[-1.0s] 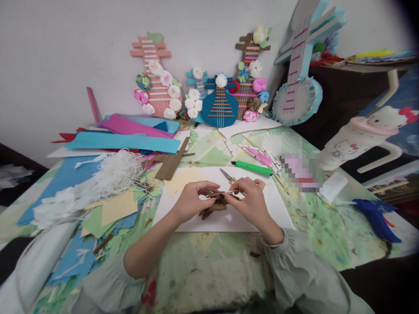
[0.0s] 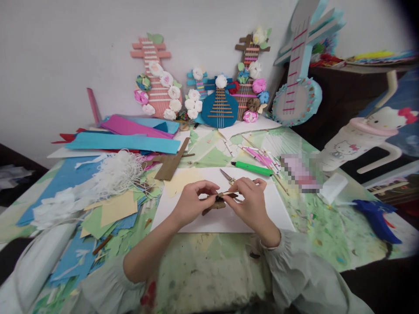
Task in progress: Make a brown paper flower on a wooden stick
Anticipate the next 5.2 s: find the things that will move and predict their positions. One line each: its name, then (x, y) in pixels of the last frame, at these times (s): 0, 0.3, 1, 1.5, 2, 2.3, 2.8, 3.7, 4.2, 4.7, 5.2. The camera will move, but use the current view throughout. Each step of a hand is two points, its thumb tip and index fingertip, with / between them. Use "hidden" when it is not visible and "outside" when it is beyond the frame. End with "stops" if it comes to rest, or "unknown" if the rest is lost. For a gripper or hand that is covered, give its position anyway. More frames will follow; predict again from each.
brown paper flower: (216, 203) (216, 200) (221, 191) (219, 189) (219, 190) (218, 192) (210, 184) (208, 236) (206, 235) (207, 236) (218, 247)
thin wooden stick: (227, 194) (227, 192) (227, 195) (225, 193) (225, 195) (224, 196) (222, 183) hidden hidden hidden (220, 218)
left hand: (216, 196)/(219, 191) (215, 196)/(218, 191) (212, 195)/(217, 195) (209, 192)/(213, 196) (210, 196)/(214, 198) (205, 197)/(209, 199) (205, 193)/(202, 192) (208, 236)/(212, 226) (204, 234)/(208, 224) (204, 233)/(210, 223) (213, 246)/(215, 237)
right hand: (225, 193)/(232, 195) (225, 192)/(233, 194) (224, 195)/(231, 197) (221, 193)/(232, 195) (221, 195)/(232, 197) (220, 196)/(231, 198) (229, 194)/(245, 176) (217, 250)/(215, 234) (215, 247)/(213, 238) (215, 243)/(213, 240) (232, 226)/(222, 216)

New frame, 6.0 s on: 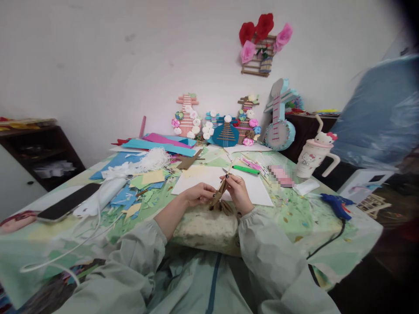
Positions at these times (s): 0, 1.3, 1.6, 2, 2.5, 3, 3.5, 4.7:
brown paper flower: (219, 199) (211, 181) stops
thin wooden stick: (228, 174) (208, 159) (209, 159) stops
right hand: (226, 177)/(222, 178) (217, 184)/(215, 182) stops

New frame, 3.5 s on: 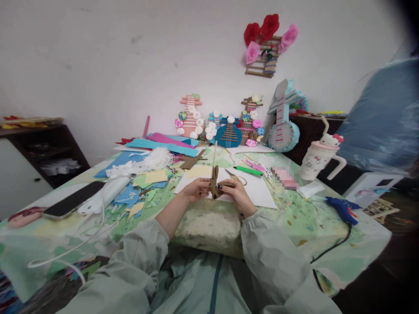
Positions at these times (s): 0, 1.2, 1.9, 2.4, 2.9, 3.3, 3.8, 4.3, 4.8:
brown paper flower: (215, 185) (215, 185) (214, 185) (214, 184) (215, 188) (219, 203) (218, 193) (214, 181) (222, 188)
thin wooden stick: (214, 160) (215, 160) (215, 160) (215, 160) (219, 163) (232, 179) (249, 177) (236, 187) (241, 186)
left hand: (214, 185)/(214, 185) (214, 186)/(215, 186) (214, 186)/(214, 186) (214, 186)/(215, 185) (214, 189)/(216, 189) (216, 203)/(217, 202) (215, 193)/(217, 191) (208, 181)/(213, 177) (214, 185)/(215, 172)
right hand: (220, 188)/(219, 185) (220, 188)/(219, 185) (220, 188)/(219, 185) (220, 188)/(219, 185) (226, 182)/(222, 175) (227, 180)/(222, 185) (255, 173)/(250, 171) (224, 185)/(224, 179) (228, 183)/(228, 178)

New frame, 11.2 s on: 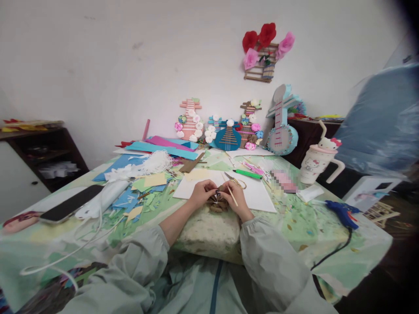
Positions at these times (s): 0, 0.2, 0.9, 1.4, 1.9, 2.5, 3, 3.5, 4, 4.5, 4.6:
thin wooden stick: (232, 195) (232, 195) (233, 195) (233, 194) (234, 194) (233, 197) (239, 186) (239, 184) (238, 184) (233, 185) (233, 185)
right hand: (220, 192)/(223, 191) (220, 192)/(223, 191) (221, 193)/(222, 190) (222, 193)/(223, 189) (222, 191)/(222, 187) (222, 191)/(222, 190) (232, 181)/(226, 177) (232, 181)/(233, 182) (232, 181)/(233, 182) (226, 185)/(226, 184) (225, 186)/(226, 185)

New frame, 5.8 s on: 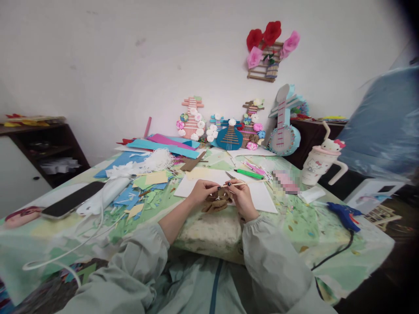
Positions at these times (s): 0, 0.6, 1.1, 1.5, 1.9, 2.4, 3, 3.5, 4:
thin wooden stick: (234, 185) (233, 184) (234, 185) (234, 185) (234, 187) (234, 187) (226, 188) stops
right hand: (228, 185)/(228, 184) (227, 186)/(229, 185) (228, 183)/(230, 186) (228, 184)/(230, 186) (224, 188)/(226, 187) (225, 187)/(226, 187) (223, 187)/(223, 189) (222, 188)/(227, 195) (222, 187)/(223, 192)

